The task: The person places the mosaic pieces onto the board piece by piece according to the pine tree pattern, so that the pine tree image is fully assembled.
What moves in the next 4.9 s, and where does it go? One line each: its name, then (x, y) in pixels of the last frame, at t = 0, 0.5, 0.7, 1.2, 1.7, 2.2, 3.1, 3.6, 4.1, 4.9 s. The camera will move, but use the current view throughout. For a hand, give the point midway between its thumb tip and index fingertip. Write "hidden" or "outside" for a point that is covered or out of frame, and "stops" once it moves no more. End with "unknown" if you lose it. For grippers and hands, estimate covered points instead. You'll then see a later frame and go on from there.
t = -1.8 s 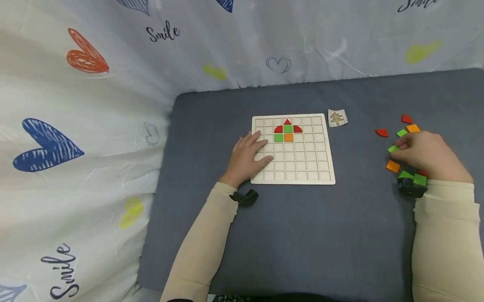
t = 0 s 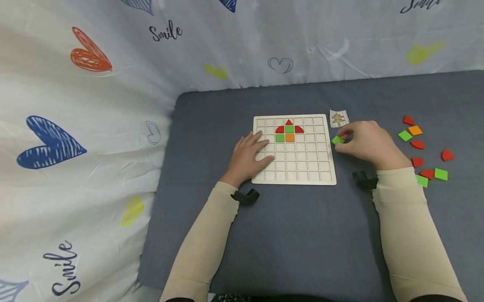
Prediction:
green square mosaic tile: (337, 141) (318, 138) (311, 138) (301, 138) stops
right hand: (336, 142) (318, 139) (311, 140) (302, 139) (300, 140) (299, 140) (301, 140) (306, 141) (322, 136) (345, 133)

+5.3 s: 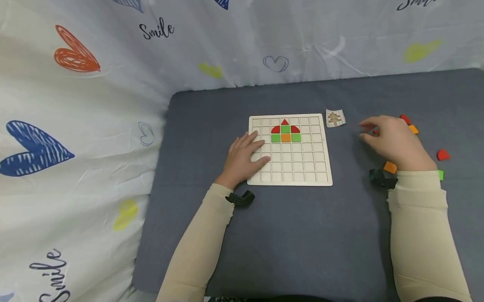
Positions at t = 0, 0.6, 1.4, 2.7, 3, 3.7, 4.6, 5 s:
red quarter-circle mosaic tile: (377, 132) (380, 133) (378, 134) (371, 143) (368, 142) (367, 144) (361, 146) (347, 146)
right hand: (360, 131) (373, 132) (377, 136) (369, 141) (366, 142) (367, 146) (363, 150) (349, 149)

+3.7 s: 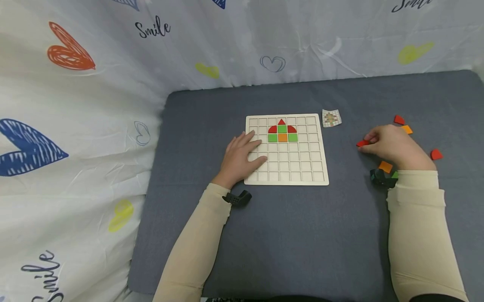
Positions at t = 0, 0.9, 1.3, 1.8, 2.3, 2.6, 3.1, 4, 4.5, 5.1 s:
red quarter-circle mosaic tile: (362, 143) (356, 146) (344, 146) (330, 143) (303, 139) (291, 138) (277, 136) (262, 137) stops
right hand: (363, 146) (358, 150) (345, 149) (328, 146) (302, 142) (292, 140) (276, 139) (261, 139) (259, 139) (257, 135)

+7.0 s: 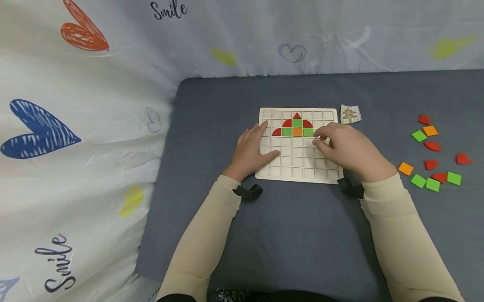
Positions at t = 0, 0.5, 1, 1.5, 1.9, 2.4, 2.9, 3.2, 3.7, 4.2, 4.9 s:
right hand: (314, 141) (334, 134) (357, 130) (381, 129) (400, 127) (435, 132) (439, 142) (439, 144) (434, 146) (439, 148) (434, 147)

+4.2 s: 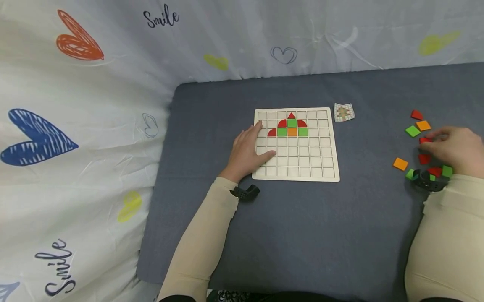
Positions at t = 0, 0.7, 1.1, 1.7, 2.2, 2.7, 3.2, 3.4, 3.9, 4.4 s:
red quarter-circle mosaic tile: (425, 140) (421, 138) (419, 137) (406, 133) (394, 130) (371, 127) (340, 125) (328, 127) (315, 130) (312, 131)
right hand: (430, 142) (426, 142) (421, 141) (411, 142) (393, 134) (368, 131) (338, 130) (328, 131) (315, 134) (311, 134)

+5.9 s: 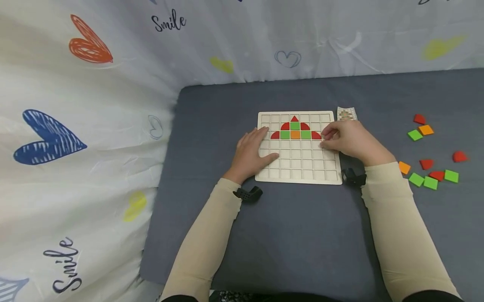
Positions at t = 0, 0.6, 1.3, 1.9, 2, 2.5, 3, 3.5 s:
green square mosaic tile: (417, 180) (417, 180) (417, 180) (417, 180) (417, 180) (417, 180) (415, 179) (397, 174)
orange square mosaic tile: (404, 168) (404, 168) (404, 168) (404, 168) (404, 168) (404, 168) (404, 170) (387, 167)
right hand: (320, 141) (337, 144) (366, 154) (397, 166) (399, 168) (408, 175) (415, 180) (396, 173)

